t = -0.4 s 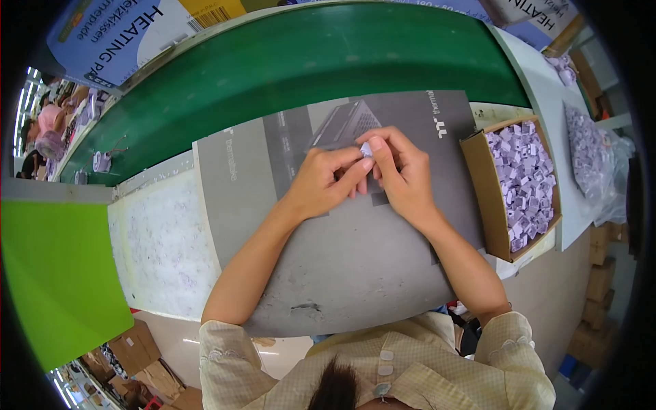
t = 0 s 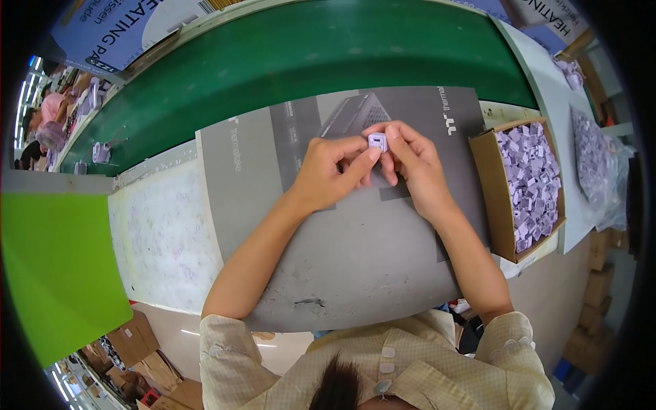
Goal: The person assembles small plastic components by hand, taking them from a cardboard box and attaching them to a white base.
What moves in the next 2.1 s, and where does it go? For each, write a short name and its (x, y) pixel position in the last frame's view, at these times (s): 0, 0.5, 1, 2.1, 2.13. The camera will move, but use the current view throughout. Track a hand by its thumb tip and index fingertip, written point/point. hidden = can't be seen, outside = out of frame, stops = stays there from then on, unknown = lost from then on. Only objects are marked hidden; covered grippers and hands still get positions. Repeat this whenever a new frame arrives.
left hand: (376, 156)/(372, 166) (377, 153)/(366, 157) (371, 147)/(374, 137) stops

